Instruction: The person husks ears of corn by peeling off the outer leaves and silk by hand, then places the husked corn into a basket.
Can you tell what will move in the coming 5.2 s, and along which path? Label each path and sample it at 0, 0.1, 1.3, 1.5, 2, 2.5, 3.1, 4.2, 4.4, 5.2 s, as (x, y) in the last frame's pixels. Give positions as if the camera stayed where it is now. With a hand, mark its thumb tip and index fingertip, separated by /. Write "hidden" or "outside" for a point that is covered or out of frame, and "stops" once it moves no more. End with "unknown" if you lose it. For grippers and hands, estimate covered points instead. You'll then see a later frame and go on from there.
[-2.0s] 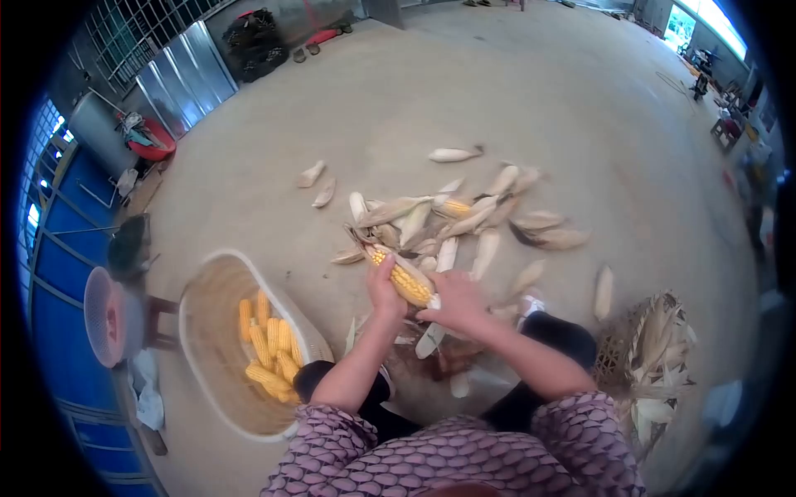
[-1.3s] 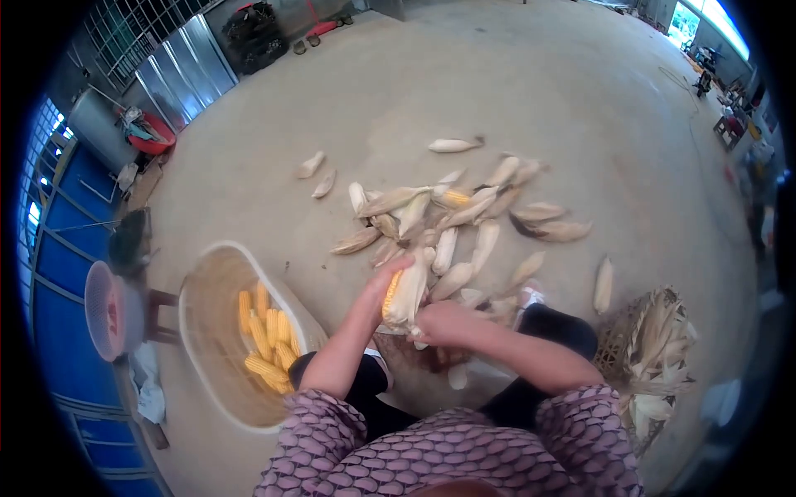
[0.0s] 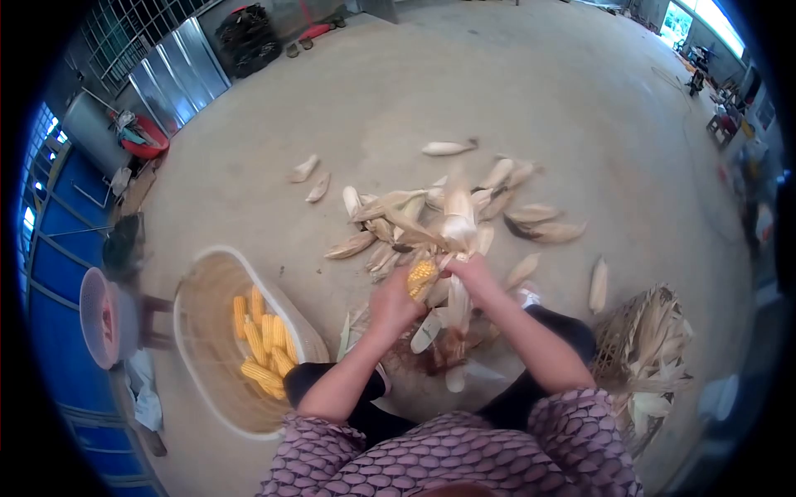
ear of corn: (422, 278) (437, 285) (397, 259) (390, 271) (347, 262) (371, 272) (347, 279) (388, 281) (349, 273) hidden
bunch of corn husks: (456, 239) (462, 237) (439, 250) (440, 265) (431, 276) (409, 291) (460, 268) (442, 265) (424, 276) (651, 343)
left hand: (428, 308)/(411, 274) (430, 310)/(423, 276) (407, 262)/(400, 244) (361, 246)/(381, 245) (314, 238)/(337, 240) (364, 250)/(362, 242) (326, 257)/(360, 248) (381, 263)/(385, 252) (326, 255)/(335, 251) (278, 285)/(282, 285)
right hand: (440, 263)/(437, 255) (448, 256)/(446, 252) (437, 247)/(433, 240) (435, 253)/(428, 252) (433, 279)/(424, 275) (398, 321)/(397, 314) (443, 283)/(435, 278) (422, 277)/(422, 271) (425, 302)/(433, 301) (638, 304)/(634, 306)

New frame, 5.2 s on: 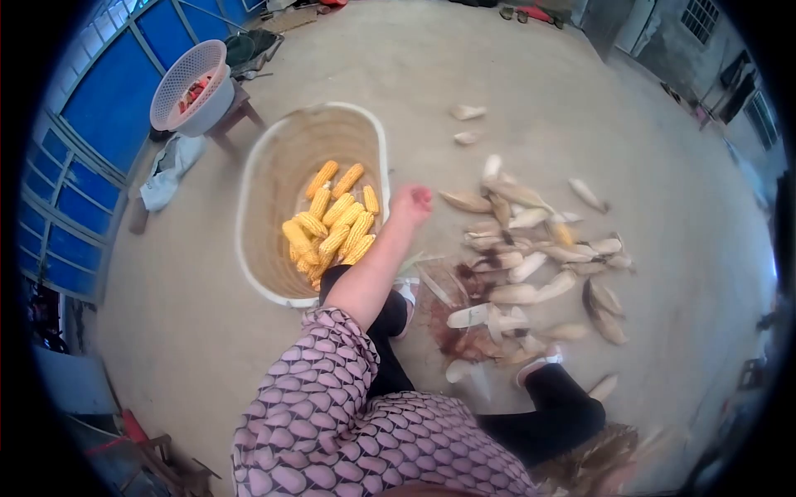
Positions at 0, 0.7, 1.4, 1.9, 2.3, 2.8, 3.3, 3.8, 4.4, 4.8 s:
ear of corn: (512, 294) (512, 294) (512, 294) (504, 273) (528, 272) (579, 289) (563, 244) (490, 179) (560, 285) (562, 280)
left hand: (415, 183)/(418, 186) (459, 199)/(461, 197) (507, 259)/(511, 258) (499, 245)/(502, 243) (518, 239)/(514, 233) (555, 324)/(566, 294) (562, 269)/(562, 246) (494, 195)/(482, 180) (535, 308)/(549, 270) (538, 309)/(549, 277)
right hand: (623, 425)/(619, 426) (581, 459)/(581, 459) (510, 267)/(508, 258) (487, 282)/(485, 272) (528, 268)/(541, 258) (616, 282)/(618, 267) (612, 278)/(614, 267) (548, 319)/(543, 308) (595, 275)/(588, 267) (595, 280)/(592, 274)

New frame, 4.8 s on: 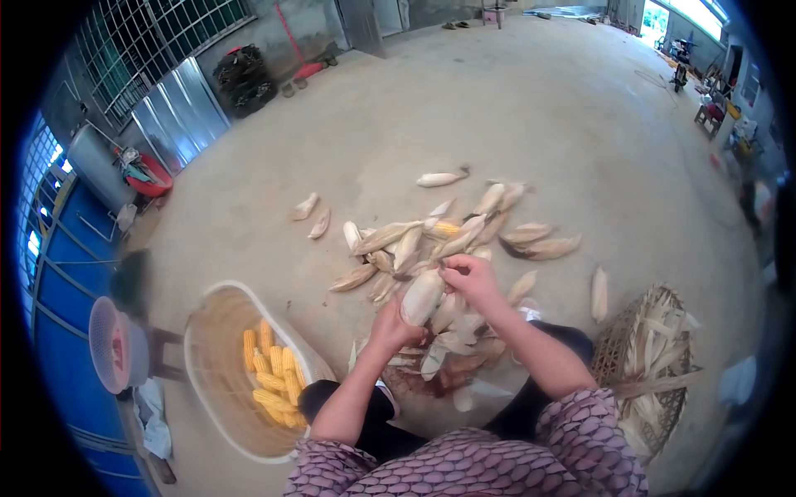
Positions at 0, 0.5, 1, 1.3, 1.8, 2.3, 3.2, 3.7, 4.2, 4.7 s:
ear of corn: (423, 296) (418, 283) (404, 281) (388, 300) (356, 313) (409, 329) (321, 297) (372, 296) (372, 297) (363, 291)
bunch of corn husks: hidden hidden (397, 302) (407, 333) (419, 362) (397, 374) (409, 319) (426, 339) (430, 362) (446, 349)
left hand: (426, 332)/(416, 300) (406, 307)/(392, 285) (409, 277)/(404, 261) (363, 269)/(375, 273) (314, 277)/(320, 279) (429, 337)/(406, 275) (288, 284)/(303, 284) (352, 286)/(352, 279) (375, 289)/(376, 289) (348, 284)/(373, 284)
right hand: (444, 274)/(440, 270) (445, 262)/(441, 251) (435, 281)/(435, 263) (432, 296)/(422, 280) (444, 310)/(439, 311) (419, 297)/(416, 299) (447, 301)/(449, 304) (399, 322)/(404, 296) (394, 339)/(396, 331) (415, 342)/(423, 339)

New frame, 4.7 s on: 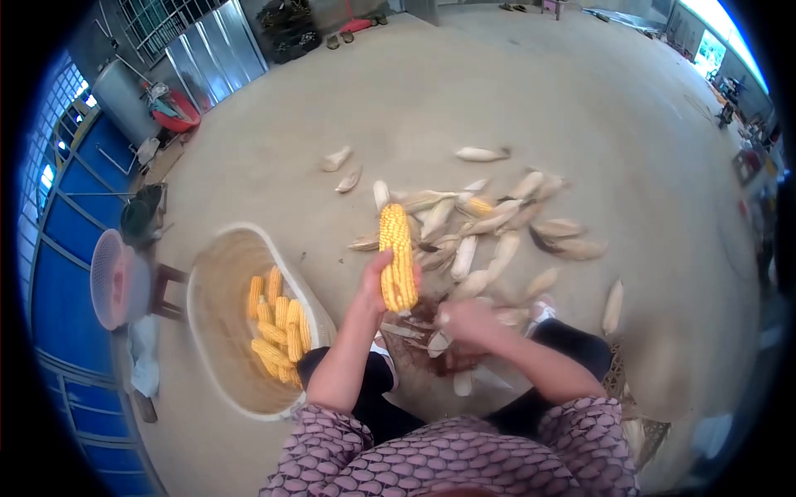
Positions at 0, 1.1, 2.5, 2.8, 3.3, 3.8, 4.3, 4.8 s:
ear of corn: (397, 257) (290, 280) hidden hidden hidden hidden hidden hidden
ear of corn: (471, 285) (471, 285) (471, 285) (470, 303) (487, 292) (461, 313) (461, 279) (470, 280)
bunch of corn husks: (470, 333) (536, 277) hidden hidden hidden hidden hidden hidden
left hand: (383, 248)/(408, 251) (265, 280)/(279, 268) (352, 241)/(358, 237) (358, 240)/(363, 236) (451, 283)/(450, 268) (461, 325)/(475, 306) (460, 311)/(449, 273) (451, 309)/(448, 273)
right hand: (440, 320)/(447, 318) (570, 228)/(570, 230) (446, 309)/(444, 304) (451, 283)/(450, 278) (501, 233)/(485, 243) (541, 226)/(543, 211) (490, 248)/(480, 249) (502, 264)/(496, 266)

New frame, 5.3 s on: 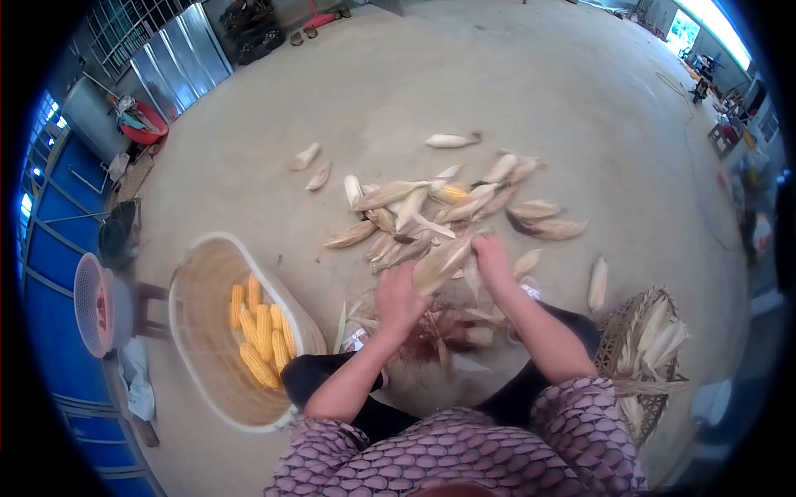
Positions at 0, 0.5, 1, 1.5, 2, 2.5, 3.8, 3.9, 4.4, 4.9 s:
ear of corn: (442, 265) (430, 264) (435, 266) (441, 274) (428, 265) (440, 285) (363, 283) (378, 291) (426, 315) (416, 297)
bunch of corn husks: hidden hidden hidden hidden hidden hidden (442, 294) (462, 282) (450, 261) (443, 261)
left hand: (429, 299)/(414, 266) (435, 295)/(431, 265) (435, 307)/(415, 278) (438, 310)/(421, 277) (434, 297)/(422, 262) (431, 314)/(434, 282) (319, 255)/(352, 254) (344, 264)/(373, 261) (438, 309)/(432, 273) (433, 311)/(418, 282)
right hand: (473, 241)/(467, 247) (464, 226)/(458, 220) (457, 241)/(457, 239) (463, 247)/(459, 243) (459, 253)/(456, 245) (449, 246)/(445, 244) (432, 297)/(428, 297) (446, 273)/(443, 270) (436, 278)/(440, 272) (426, 263)/(422, 265)

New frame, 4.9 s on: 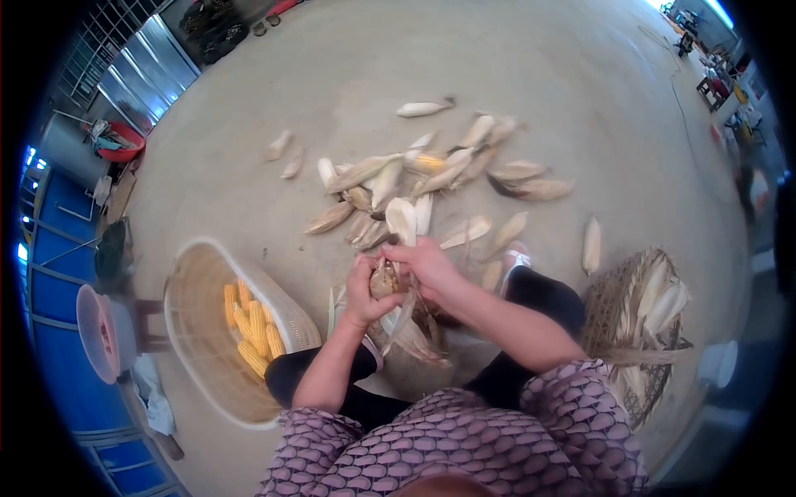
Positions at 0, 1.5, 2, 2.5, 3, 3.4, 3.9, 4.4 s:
ear of corn: (387, 281) (411, 281) (392, 259) (403, 274) (384, 250) (373, 258) (335, 269) (362, 251)
bunch of corn husks: (404, 242) (435, 226) (434, 221) (424, 228) (430, 237) (417, 245) (388, 312) (412, 250)
left hand: (402, 296)/(384, 267) (429, 300)/(410, 260) (402, 289)/(387, 244) (411, 299)/(391, 259) (386, 261)/(381, 233) (361, 235)/(365, 231) (300, 241)/(316, 241) (346, 230)/(322, 219)
right hand: (386, 247)/(383, 250) (412, 227)/(401, 234) (417, 222)/(409, 219) (407, 233)/(400, 228) (426, 217)/(414, 209) (403, 234)/(401, 224) (402, 338)/(395, 323) (382, 291)/(396, 240)

